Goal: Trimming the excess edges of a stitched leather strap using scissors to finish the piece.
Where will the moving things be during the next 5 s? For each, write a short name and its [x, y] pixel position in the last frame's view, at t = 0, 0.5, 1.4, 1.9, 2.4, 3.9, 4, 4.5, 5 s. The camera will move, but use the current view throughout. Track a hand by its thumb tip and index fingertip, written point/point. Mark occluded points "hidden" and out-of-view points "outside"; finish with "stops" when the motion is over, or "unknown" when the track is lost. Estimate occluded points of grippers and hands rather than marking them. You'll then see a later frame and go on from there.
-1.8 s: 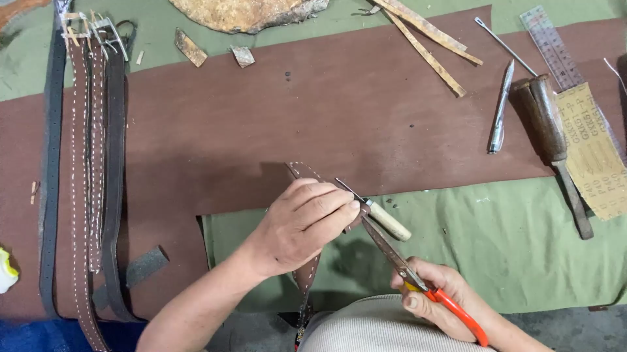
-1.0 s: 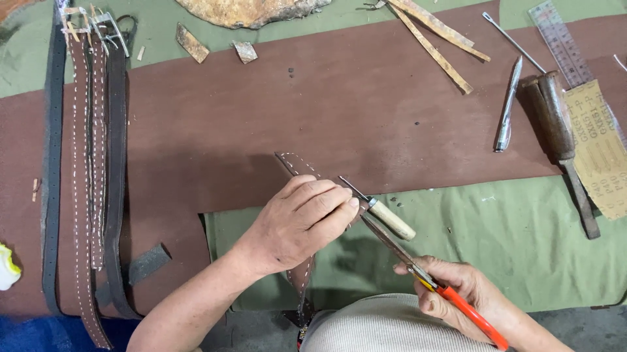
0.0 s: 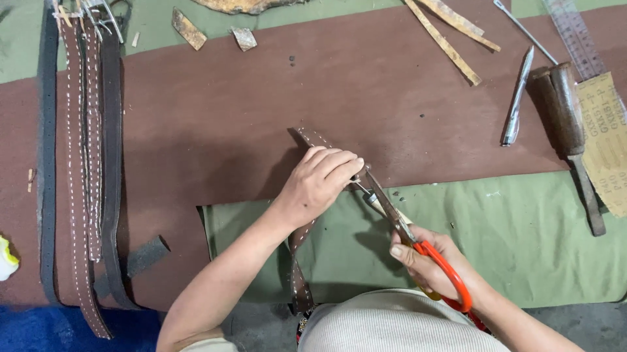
brown stitched leather strap without buckle: [302, 233] [313, 220] [306, 221] [314, 221] [331, 200] [349, 205] [352, 201] [354, 192] [355, 192]
scissors with red and yellow handles: [406, 235] [404, 240] [390, 243] [400, 242] [397, 247] [496, 172] [473, 203] [417, 228] [412, 228]
awl with pale wooden handle: [382, 206] [382, 206] [382, 206] [368, 229] [358, 245] [481, 166] [541, 162] stops
left hand: [353, 169]/[360, 163] [374, 235]/[368, 229] [394, 200]/[385, 231] [399, 232]/[416, 220] [349, 204]/[352, 176] [351, 187]/[349, 168] [354, 180]/[350, 161] [350, 172]/[349, 158] [353, 174]/[351, 160]
right hand: [391, 248]/[397, 253] [391, 256]/[396, 262] [378, 263]/[402, 290] [386, 259]/[395, 270] [385, 263]/[392, 270] [463, 196]/[494, 185] [468, 229]/[466, 200] [435, 234]/[399, 251] [428, 233]/[393, 250]

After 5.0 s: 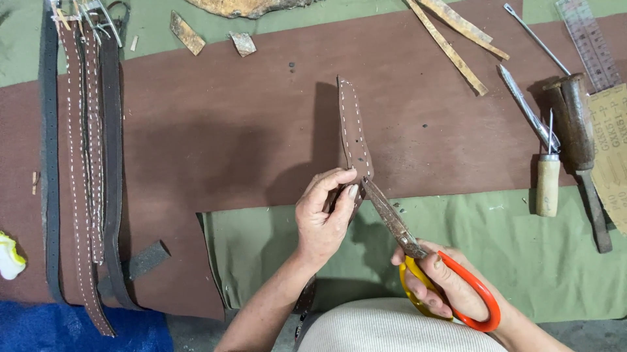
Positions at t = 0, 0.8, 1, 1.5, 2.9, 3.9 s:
brown stitched leather strap without buckle: [354, 207] [355, 208] [355, 210] [350, 215] [372, 147] [372, 148]
scissors with red and yellow handles: [411, 246] [412, 247] [411, 246] [415, 240] [411, 152] [404, 163]
left hand: [353, 189]/[351, 175] [354, 189]/[349, 173] [355, 189]/[350, 173] [356, 174]/[352, 154] [367, 93]/[362, 82] [360, 88]/[358, 82]
right hand: [427, 253]/[392, 266] [431, 257]/[394, 267] [429, 254]/[392, 267] [438, 254]/[394, 261] [404, 150]/[399, 187] [389, 176]/[392, 173]

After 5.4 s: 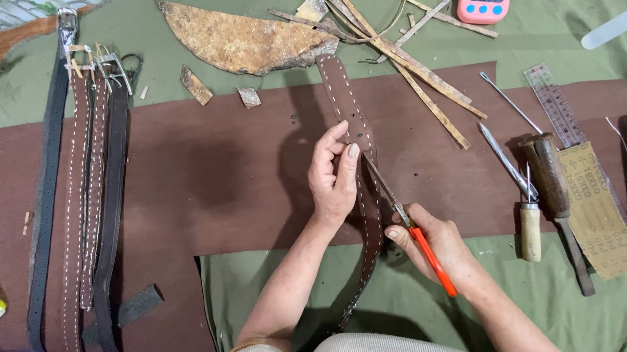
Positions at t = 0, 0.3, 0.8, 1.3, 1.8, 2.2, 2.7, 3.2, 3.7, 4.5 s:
brown stitched leather strap without buckle: [369, 205] [365, 201] [368, 202] [368, 203] [371, 208] [370, 214] [372, 214] [356, 218] [361, 224] [375, 215]
scissors with red and yellow handles: [404, 216] [408, 214] [400, 212] [397, 211] [402, 213] [404, 216] [408, 214] [404, 217] [404, 218] [447, 210]
left hand: [353, 149]/[342, 126] [354, 149]/[347, 123] [354, 148]/[348, 127] [353, 145]/[350, 127] [356, 146]/[362, 130] [365, 164]/[368, 133] [370, 159]/[368, 134] [363, 155]/[366, 145] [363, 158]/[363, 147] [371, 159]/[368, 147]
right hand: [390, 230]/[406, 235] [395, 232]/[425, 234] [389, 226]/[407, 230] [387, 225]/[397, 224] [387, 227]/[390, 226] [388, 229]/[386, 231] [394, 227]/[391, 227] [390, 233]/[388, 230] [401, 236]/[391, 230] [433, 236]/[446, 212]

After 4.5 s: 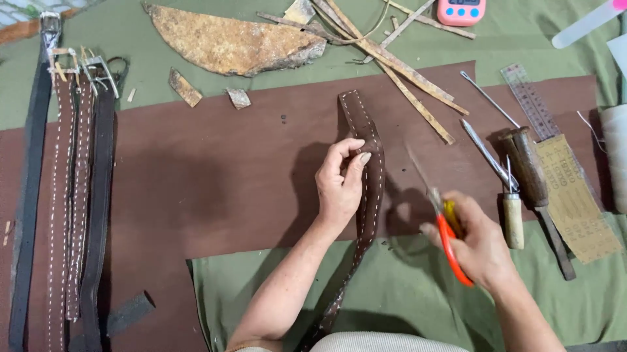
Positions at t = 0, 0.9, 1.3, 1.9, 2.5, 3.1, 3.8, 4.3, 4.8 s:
scissors with red and yellow handles: [437, 203] [435, 176] [450, 181] [409, 211] [414, 205] [413, 204] [411, 208] [413, 214] [412, 216]
left hand: [364, 156]/[361, 144] [373, 160]/[372, 136] [373, 159]/[370, 138] [360, 146]/[336, 115] [369, 150]/[351, 124] [370, 150]/[351, 125] [365, 149]/[359, 136] [371, 156]/[368, 153] [370, 156]/[369, 156]
right hand: [425, 229]/[436, 206] [433, 206]/[445, 173] [431, 208]/[458, 170] [431, 208]/[390, 223] [437, 204]/[397, 218] [437, 204]/[396, 218] [440, 204]/[393, 227] [428, 215]/[397, 227] [429, 214]/[402, 232]

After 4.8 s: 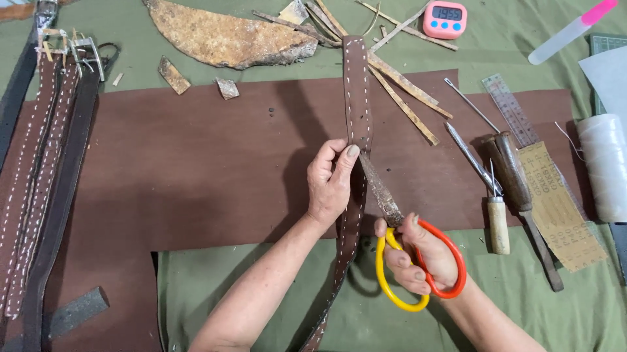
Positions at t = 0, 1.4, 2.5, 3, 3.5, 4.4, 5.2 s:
brown stitched leather strap without buckle: [353, 203] [349, 212] [341, 223] [330, 228] [330, 207] [329, 216] [326, 224]
scissors with red and yellow handles: [395, 217] [399, 225] [397, 225] [403, 223] [409, 225] [410, 220] [411, 215]
left hand: [352, 149]/[352, 151] [361, 162]/[357, 127] [360, 161]/[355, 173] [357, 162]/[353, 162] [361, 166]/[363, 169] [358, 163]/[366, 155] [357, 166]/[354, 167]
right hand: [413, 215]/[385, 235] [385, 238]/[386, 245] [390, 250]/[384, 247] [388, 235]/[406, 242] [414, 243]/[400, 251] [422, 244]/[394, 229] [397, 242]/[414, 208]

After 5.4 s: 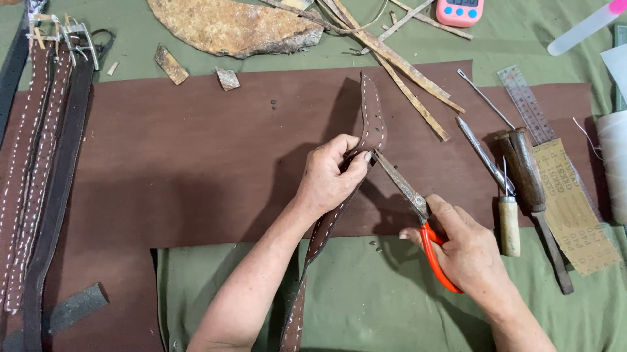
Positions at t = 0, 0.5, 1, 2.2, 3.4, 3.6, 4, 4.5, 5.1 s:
brown stitched leather strap without buckle: [330, 217] [321, 223] [309, 217] [312, 218] [312, 220] [313, 218] [310, 222] [310, 224] [303, 224]
scissors with red and yellow handles: [420, 208] [421, 210] [418, 212] [420, 211] [419, 218] [417, 218] [414, 217] [414, 220] [408, 231]
left hand: [365, 157]/[365, 156] [363, 163]/[357, 165] [358, 167]/[351, 175] [359, 172]/[374, 154] [360, 176]/[377, 154] [360, 177]/[373, 156] [357, 179]/[372, 157] [357, 185]/[374, 167] [349, 186]/[367, 181]
right hand: [405, 236]/[425, 201] [409, 236]/[429, 201] [407, 241]/[418, 206] [412, 237]/[419, 207] [428, 237]/[421, 217] [418, 230]/[418, 215] [410, 232]/[413, 210] [408, 236]/[413, 210] [399, 253]/[409, 221]

